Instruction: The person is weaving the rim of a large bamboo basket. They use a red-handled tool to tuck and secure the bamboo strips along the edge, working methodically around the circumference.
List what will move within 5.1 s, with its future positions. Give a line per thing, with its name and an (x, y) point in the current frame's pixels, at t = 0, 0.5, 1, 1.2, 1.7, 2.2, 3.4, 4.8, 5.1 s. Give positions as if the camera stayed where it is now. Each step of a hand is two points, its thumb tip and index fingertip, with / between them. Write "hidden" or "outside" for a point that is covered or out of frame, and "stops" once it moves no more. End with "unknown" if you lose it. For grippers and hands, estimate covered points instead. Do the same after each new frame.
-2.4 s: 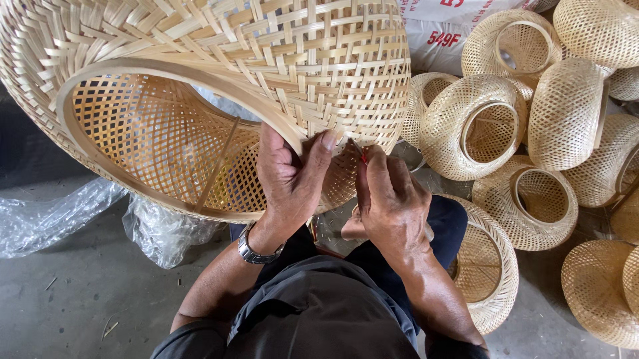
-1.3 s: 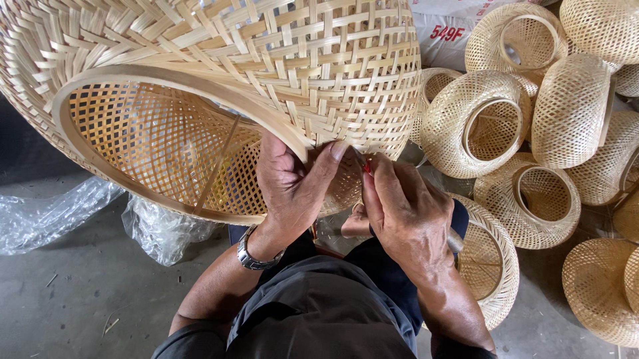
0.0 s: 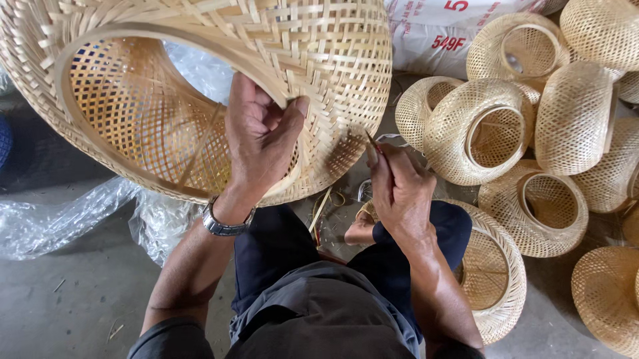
large woven bamboo basket: (200, 88) (203, 85) (212, 85) (220, 87) (229, 93) (196, 86) (190, 94) (195, 96) (195, 96)
red-handled weaving tool: (377, 150) (373, 142) (415, 130) (416, 134) (420, 152) (379, 161) (383, 148) (342, 156) (342, 156)
left hand: (302, 96)/(277, 59) (311, 112)/(286, 78) (323, 137)/(314, 115) (280, 93)/(278, 88) (260, 55)/(266, 53) (290, 77)/(286, 49) (299, 109)/(279, 89) (316, 122)/(283, 89) (317, 122)/(280, 88)
right hand: (379, 153)/(377, 153) (374, 143)/(372, 140) (375, 148)/(415, 62) (371, 147)/(407, 75) (371, 161)/(416, 101) (344, 163)/(373, 114) (383, 150)/(379, 129) (345, 165)/(351, 145) (342, 165)/(350, 144)

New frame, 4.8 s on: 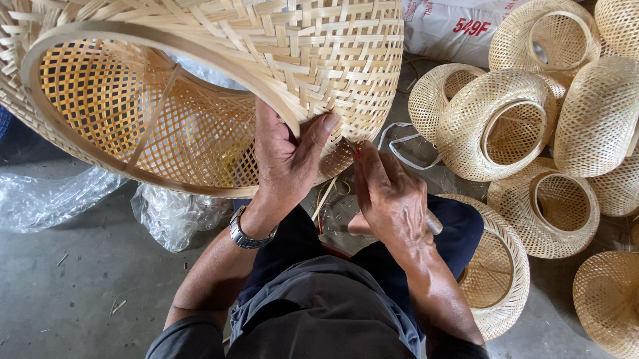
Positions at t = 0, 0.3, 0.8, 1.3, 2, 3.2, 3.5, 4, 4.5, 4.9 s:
left hand: (331, 118)/(298, 80) (332, 118)/(295, 78) (331, 127)/(293, 82) (331, 126)/(297, 86) (331, 125)/(298, 86) (329, 131)/(305, 97) (333, 133)/(310, 100) (333, 131)/(310, 99) (332, 132)/(310, 99) (333, 133)/(314, 108)

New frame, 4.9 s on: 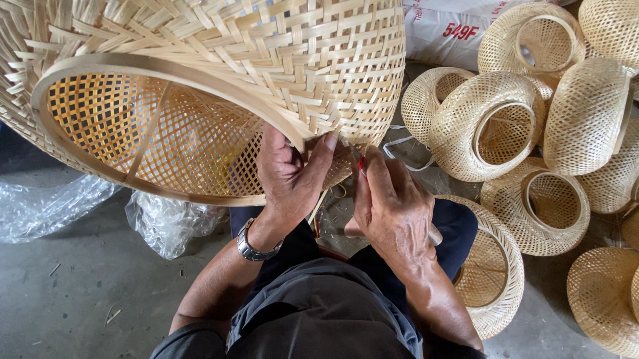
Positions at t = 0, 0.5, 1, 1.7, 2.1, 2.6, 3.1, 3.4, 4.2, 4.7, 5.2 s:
large woven bamboo basket: (203, 90) (204, 89) (204, 91) (207, 88) (206, 90) (208, 89) (208, 87) (220, 85) (221, 86) (196, 91) (201, 92)
red-handled weaving tool: (361, 166) (361, 159) (363, 159) (362, 160) (361, 161) (362, 156) (422, 175) (419, 161) (409, 154) (377, 155) (388, 157)
left hand: (331, 138)/(312, 114) (334, 144)/(314, 114) (328, 143)/(311, 118) (330, 143)/(316, 119) (332, 144)/(318, 119) (334, 141)/(319, 116) (322, 143)/(322, 133) (299, 116)/(304, 108) (308, 88)/(311, 65) (307, 107)/(295, 74) (318, 109)/(285, 67)
right hand: (364, 167)/(371, 154) (363, 168)/(371, 155) (363, 171)/(372, 160) (364, 169)/(373, 164) (364, 167)/(373, 164) (363, 163)/(372, 154) (400, 164)/(416, 156) (383, 151)/(425, 110) (376, 146)/(410, 108) (362, 151)/(375, 120) (387, 161)/(389, 141)

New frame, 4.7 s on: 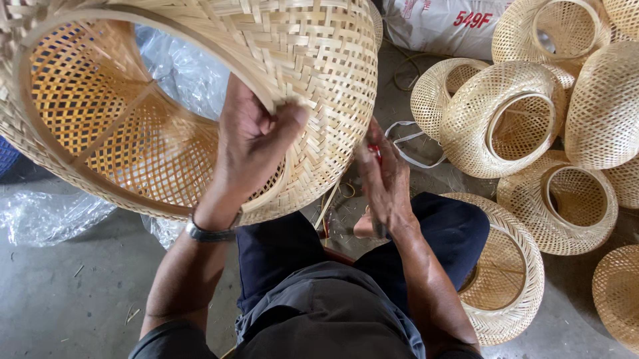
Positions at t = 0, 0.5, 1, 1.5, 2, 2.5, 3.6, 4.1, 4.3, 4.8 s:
red-handled weaving tool: (375, 156) (385, 159) (354, 165) (353, 161) (354, 159) (352, 160) (352, 157) (357, 162) (357, 159) (358, 154)
left hand: (299, 109)/(284, 76) (309, 111)/(271, 70) (314, 122)/(282, 88) (320, 132)/(290, 93) (320, 132)/(291, 92) (325, 129)/(289, 88) (325, 135)/(294, 97) (320, 127)/(293, 95) (324, 131)/(296, 96) (326, 127)/(302, 96)
right hand: (360, 152)/(373, 120) (384, 163)/(385, 142) (355, 176)/(364, 150) (355, 174)/(362, 147) (361, 173)/(366, 149) (355, 171)/(363, 147) (358, 171)/(366, 146) (362, 174)/(364, 150) (361, 167)/(366, 149) (361, 168)/(367, 146)

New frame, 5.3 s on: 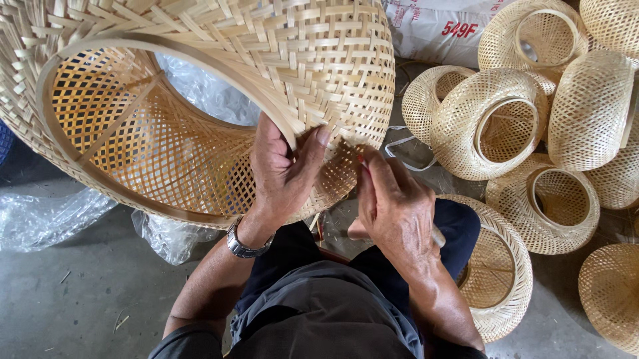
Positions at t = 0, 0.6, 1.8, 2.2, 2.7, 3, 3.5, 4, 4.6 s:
large woven bamboo basket: (200, 104) (202, 102) (199, 106) (199, 105) (195, 105) (195, 103) (201, 106) (188, 98) (186, 96)
red-handled weaving tool: (362, 163) (358, 156) (359, 161) (357, 157) (356, 150) (364, 167) (388, 175) (385, 160) (385, 159)
left hand: (324, 133)/(303, 103) (327, 133)/(307, 103) (327, 141)/(306, 110) (327, 138)/(303, 107) (327, 135)/(303, 105) (316, 141)/(297, 112) (323, 141)/(277, 97) (306, 129)/(268, 98) (316, 131)/(271, 96)
right hand: (366, 167)/(369, 150) (364, 167)/(370, 147) (362, 168)/(368, 150) (362, 167)/(368, 145) (357, 162)/(365, 142) (367, 169)/(368, 155) (378, 170)/(393, 143) (376, 154)/(385, 123) (373, 155)/(383, 123)

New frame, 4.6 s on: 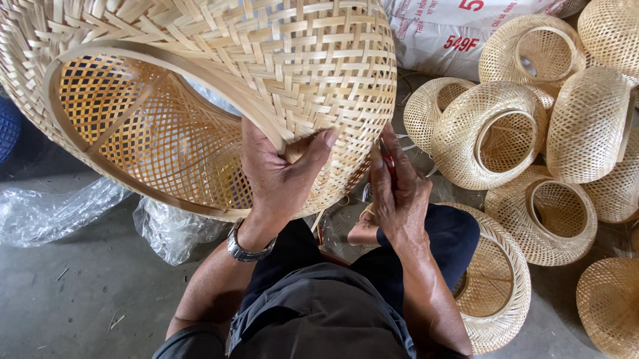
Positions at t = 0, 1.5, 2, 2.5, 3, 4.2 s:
large woven bamboo basket: (203, 98) (199, 110) (196, 107) (191, 109) (183, 110) (197, 104)
red-handled weaving tool: (389, 165) (364, 158) (361, 156) (375, 166) (415, 148) (388, 161)
left hand: (325, 135)/(284, 100) (320, 139)/(293, 103) (316, 136)/(290, 104) (316, 136)/(289, 99) (316, 141)/(290, 101) (319, 121)/(299, 94)
right hand: (378, 161)/(389, 130) (365, 166)/(375, 145) (361, 162)/(370, 144) (375, 162)/(374, 152) (384, 140)/(410, 109) (388, 163)/(388, 147)

